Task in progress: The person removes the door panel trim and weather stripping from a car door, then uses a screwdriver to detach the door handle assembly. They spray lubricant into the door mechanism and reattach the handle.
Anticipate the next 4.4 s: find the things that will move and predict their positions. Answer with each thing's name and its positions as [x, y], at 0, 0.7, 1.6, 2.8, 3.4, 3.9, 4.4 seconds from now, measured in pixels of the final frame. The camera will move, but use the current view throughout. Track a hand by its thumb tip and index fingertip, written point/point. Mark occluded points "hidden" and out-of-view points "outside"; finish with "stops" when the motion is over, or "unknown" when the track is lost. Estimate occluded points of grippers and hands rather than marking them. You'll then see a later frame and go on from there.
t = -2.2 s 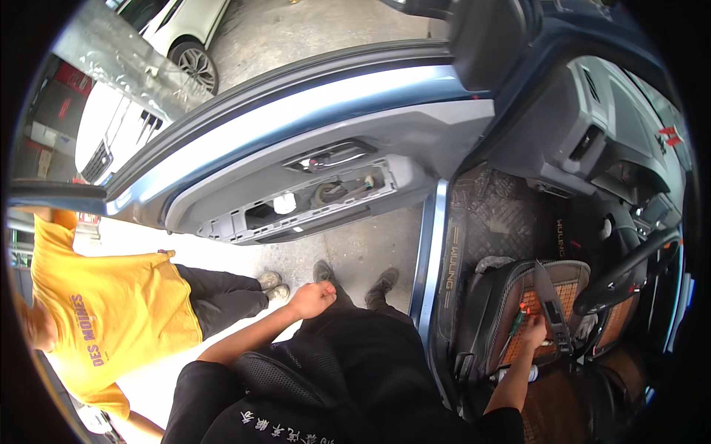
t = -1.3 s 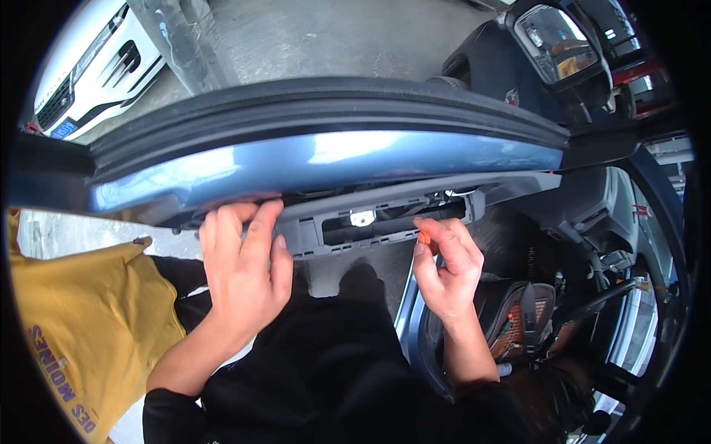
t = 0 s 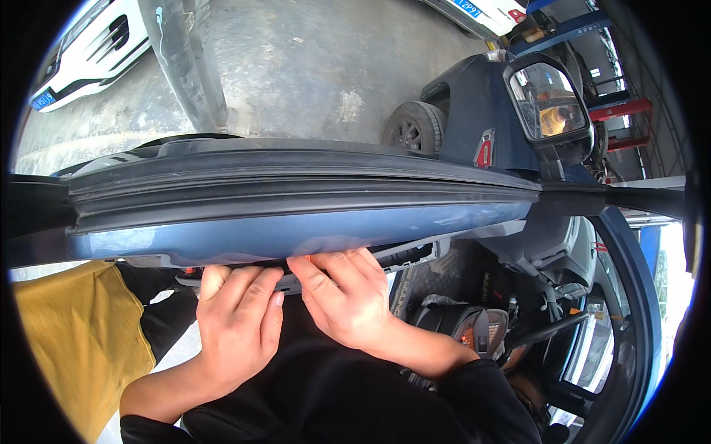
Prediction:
gray door trim panel: [322, 270] [307, 293] [307, 304] [322, 302] [320, 300] hidden hidden
left hand: [273, 295]/[276, 271] [265, 309]/[279, 282] [264, 317]/[275, 281] [286, 312]/[291, 282] [286, 311]/[294, 281] [286, 322]/[305, 291] [285, 319]/[300, 285]
right hand: [312, 279]/[298, 256] [317, 299]/[307, 266] [319, 308]/[297, 270] [338, 328]/[305, 277] [341, 336]/[307, 284] [317, 355]/[288, 269] [327, 353]/[304, 283]

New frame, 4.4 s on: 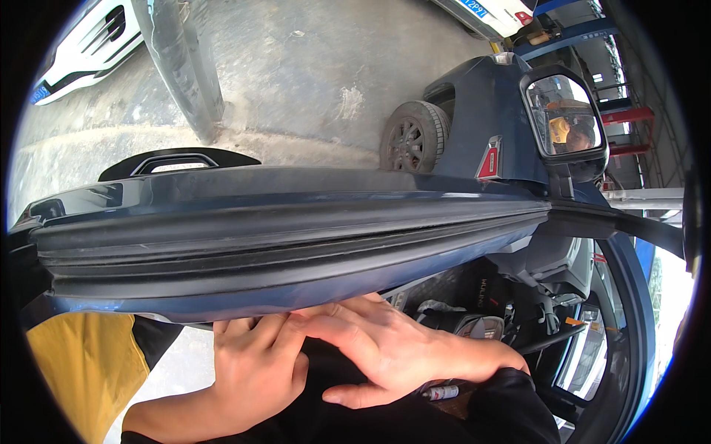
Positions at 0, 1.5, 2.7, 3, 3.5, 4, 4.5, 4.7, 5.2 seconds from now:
gray door trim panel: hidden [299, 322] [284, 334] [291, 328] [286, 330] [287, 327] [288, 328] [287, 327] [296, 321]
left hand: [283, 349]/[300, 317] [280, 346]/[289, 307] [275, 353]/[322, 287] [271, 362]/[316, 321] [269, 361]/[306, 320] [271, 363]/[319, 306] [272, 360]/[310, 305] [274, 352]/[298, 316] [271, 346]/[283, 316]
right hand: [329, 388]/[306, 323] [339, 374]/[321, 335] [341, 381]/[329, 350] [348, 366]/[336, 334] [337, 376]/[320, 325] [332, 365]/[318, 312] [329, 360]/[313, 308] [324, 360]/[311, 313] [309, 341]/[319, 303]

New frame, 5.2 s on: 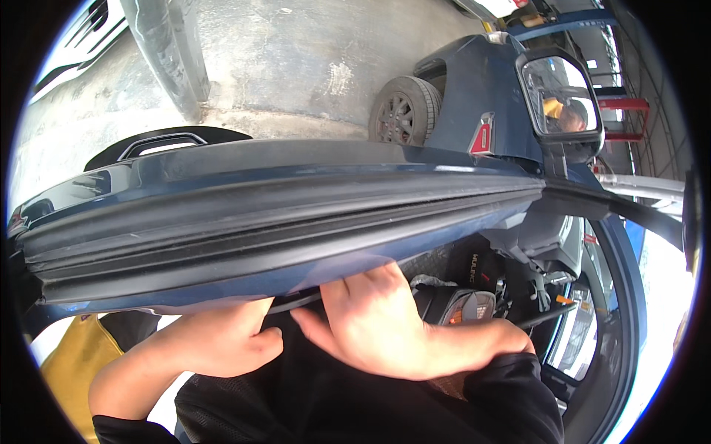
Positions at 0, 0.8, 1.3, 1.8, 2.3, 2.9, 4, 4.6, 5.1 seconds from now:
gray door trim panel: [298, 301] [289, 304] [372, 261] [349, 185] [364, 202] [405, 257] [412, 256] [410, 262] [397, 266]
orange plastic clip: hidden hidden hidden hidden hidden hidden [369, 273] [384, 285] [452, 283]
left hand: [271, 328]/[282, 296] [271, 314]/[286, 277] [248, 301]/[253, 266] [168, 242]/[164, 199] [273, 328]/[265, 295] [401, 322]/[397, 310] [384, 273]/[366, 270] [375, 292]/[371, 276] [368, 295]/[377, 268]
right hand: [310, 321]/[319, 281] [295, 313]/[296, 282] [321, 347]/[332, 327] [439, 335]/[436, 337] [447, 318]/[450, 319] [403, 334]/[419, 318] [377, 308]/[388, 272] [379, 286]/[394, 266] [444, 281]/[443, 269]

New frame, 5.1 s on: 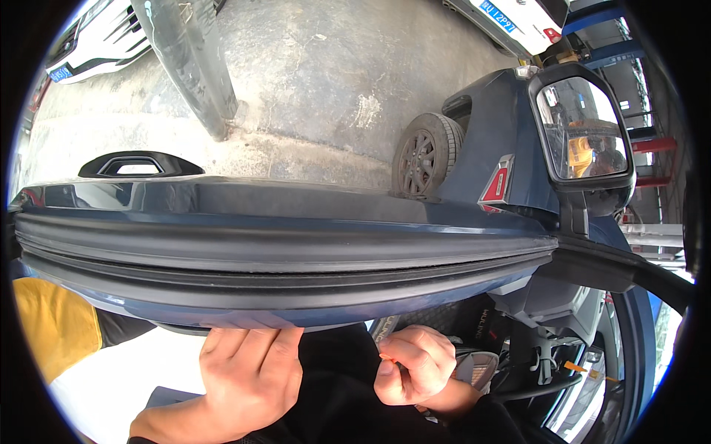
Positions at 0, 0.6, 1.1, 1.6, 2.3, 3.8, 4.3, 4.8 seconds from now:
gray door trim panel: [322, 327] [323, 327] [326, 328] [312, 325] [334, 321] [341, 340] hidden hidden
orange plastic clip: [391, 361] [356, 331] [357, 311] [361, 319] [366, 331] [361, 330] hidden hidden
left hand: [283, 350]/[290, 326] [292, 344]/[298, 327] [296, 335]/[302, 323] [289, 348]/[297, 324] [296, 373]/[325, 304] [301, 376]/[331, 324] [292, 373]/[334, 321] [294, 372]/[335, 325]
right hand: [383, 356]/[382, 343] [348, 337]/[333, 334] [344, 326]/[332, 314] [332, 316]/[329, 312] [360, 343]/[360, 333] [364, 341]/[356, 323] [366, 343]/[359, 333] [377, 348]/[353, 304]

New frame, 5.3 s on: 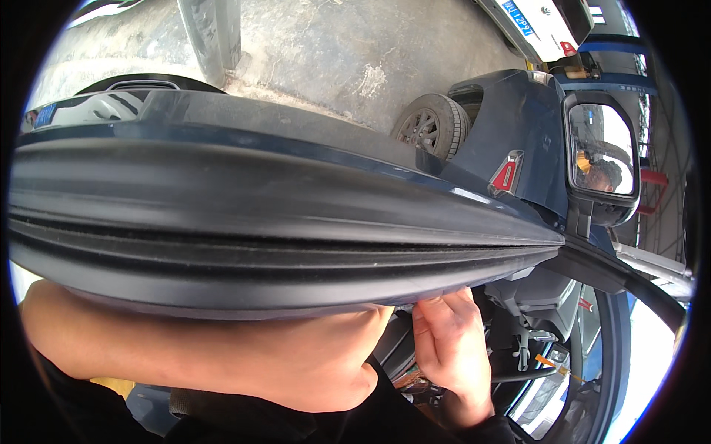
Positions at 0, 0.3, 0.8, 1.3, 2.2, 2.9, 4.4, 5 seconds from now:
gray door trim panel: hidden hidden hidden [401, 301] [451, 281] [428, 264] [407, 269] [420, 280]
orange plastic clip: hidden hidden hidden hidden hidden [379, 245] [352, 239] [352, 253]
left hand: [341, 359]/[375, 308] [340, 359]/[372, 312] [361, 358]/[412, 282] [358, 348]/[392, 294] [362, 298]/[369, 282] [304, 287]/[324, 266] [301, 282]/[308, 272] [307, 303]/[315, 295]
right hand: [422, 318]/[409, 287] [422, 310]/[411, 297] [423, 312]/[416, 286] [413, 322]/[418, 307] [399, 325]/[412, 312] [452, 311]/[460, 304] [522, 258]/[513, 252] [520, 265]/[509, 261]

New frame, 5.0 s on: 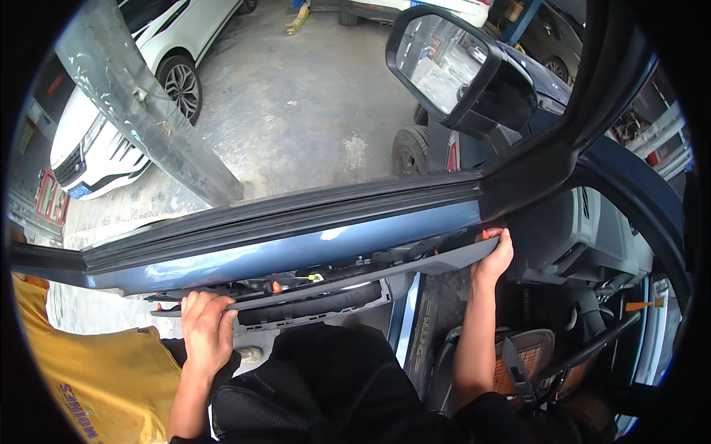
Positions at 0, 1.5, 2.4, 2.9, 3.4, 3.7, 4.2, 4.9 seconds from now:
gray door trim panel: [333, 291] [357, 274] [342, 287] [331, 300] [314, 300] [316, 299] stops
orange plastic clip: [277, 286] [248, 275] [277, 277] [291, 292] [293, 303] stops
left hand: [233, 314]/[229, 305] [224, 294]/[206, 303] [251, 305]/[223, 307] [263, 314]/[234, 318] [259, 329]/[232, 331] stops
right hand: [507, 230]/[490, 234] [400, 348]/[396, 359] [494, 356]/[496, 354] [423, 263]/[418, 255] [428, 265]/[416, 255] [424, 267]/[420, 261] [430, 270]/[424, 264] [430, 286]/[416, 262]

